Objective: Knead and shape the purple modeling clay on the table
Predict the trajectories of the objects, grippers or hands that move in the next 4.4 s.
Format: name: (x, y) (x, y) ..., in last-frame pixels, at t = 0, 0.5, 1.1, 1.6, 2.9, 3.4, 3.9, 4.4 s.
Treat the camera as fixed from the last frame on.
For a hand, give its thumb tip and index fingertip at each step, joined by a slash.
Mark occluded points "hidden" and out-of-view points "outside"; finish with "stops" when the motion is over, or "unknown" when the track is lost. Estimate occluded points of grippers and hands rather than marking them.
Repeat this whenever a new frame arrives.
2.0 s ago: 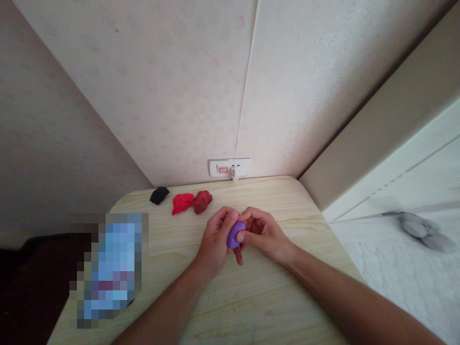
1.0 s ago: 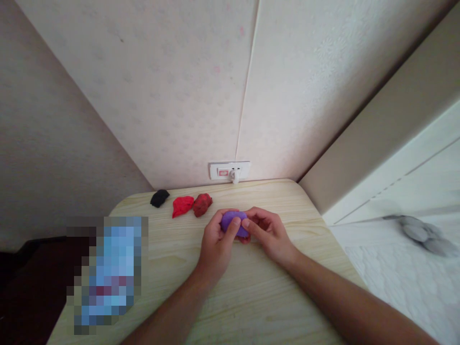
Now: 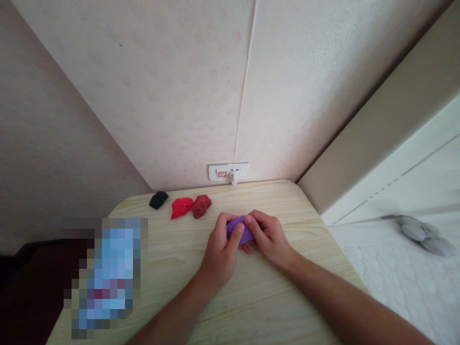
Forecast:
purple modeling clay: (240, 230) (245, 233) (244, 231) (249, 223) (238, 230) (242, 233) (246, 235) (242, 231)
right hand: (245, 218)/(246, 233) (250, 213)/(249, 232) (252, 211)/(251, 234) (258, 206)/(249, 228) (245, 225)/(241, 246) (250, 215)/(244, 252) (255, 212)/(239, 249) (265, 210)/(244, 220)

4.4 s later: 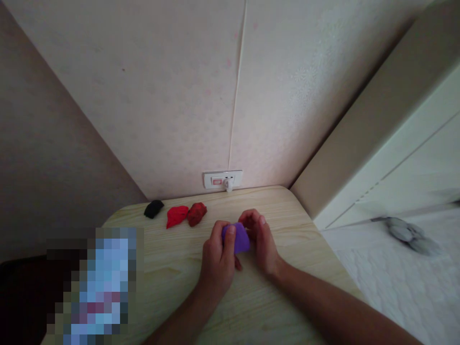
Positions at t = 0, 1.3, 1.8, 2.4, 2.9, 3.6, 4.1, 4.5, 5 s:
purple modeling clay: (237, 238) (237, 246) (236, 239) (238, 226) (237, 234) (237, 236) (233, 244) (232, 236) (233, 238)
left hand: (234, 226)/(237, 233) (222, 226)/(225, 244) (216, 225)/(226, 245) (228, 228)/(229, 232) (231, 227)/(231, 227) (230, 225)/(232, 227) (231, 229)/(234, 236) (230, 226)/(231, 228) (235, 229)/(235, 232)
right hand: (258, 216)/(239, 226) (231, 246)/(230, 230) (237, 242)/(238, 228) (243, 227)/(242, 220) (236, 239)/(230, 219) (232, 243)/(229, 217) (231, 247)/(223, 226) (233, 240)/(230, 220) (236, 233)/(232, 227)

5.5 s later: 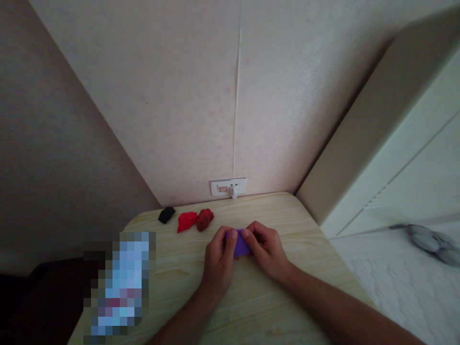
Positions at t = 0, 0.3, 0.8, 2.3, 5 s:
purple modeling clay: (239, 243) (244, 251) (245, 253) (246, 249) hidden
left hand: (235, 230)/(238, 240) (235, 235)/(238, 250) (234, 234)/(236, 251) (233, 231)/(233, 250) unknown
right hand: (242, 232)/(245, 243) (238, 236)/(247, 255) (239, 236)/(248, 256) (239, 242)/(250, 260) unknown

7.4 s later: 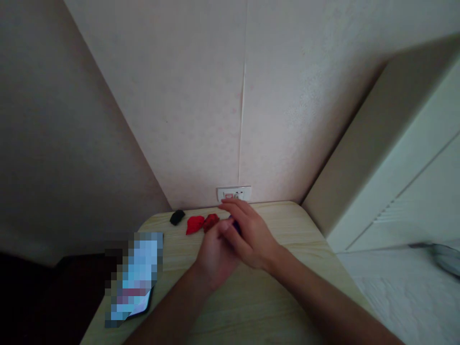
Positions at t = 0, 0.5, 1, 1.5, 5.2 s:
purple modeling clay: (236, 227) (233, 246) (230, 273) (233, 267) (228, 250)

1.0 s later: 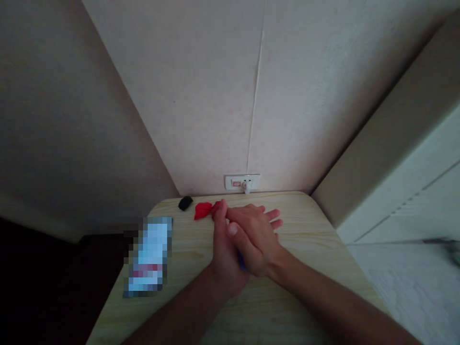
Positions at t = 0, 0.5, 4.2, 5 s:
purple modeling clay: (240, 257) (243, 251) (238, 235) (223, 219)
right hand: (225, 225)/(223, 234) (236, 221)/(215, 202) (232, 217)/(218, 189) (232, 200)/(234, 201)

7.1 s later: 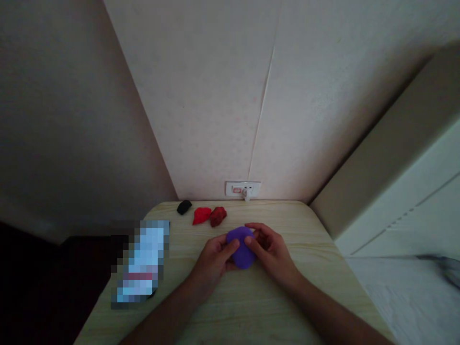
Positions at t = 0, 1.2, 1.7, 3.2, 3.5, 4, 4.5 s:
left hand: (243, 238)/(246, 239) (244, 244)/(244, 244) (248, 254)/(245, 242) (247, 249)/(242, 245) (246, 248)/(243, 244) (240, 243)/(239, 236) (239, 237)/(239, 231)
right hand: (245, 242)/(244, 226) (233, 286)/(241, 223) (233, 283)/(240, 226) (247, 240)/(239, 238) (246, 242)/(239, 233) (231, 277)/(241, 222) (231, 272)/(243, 221)

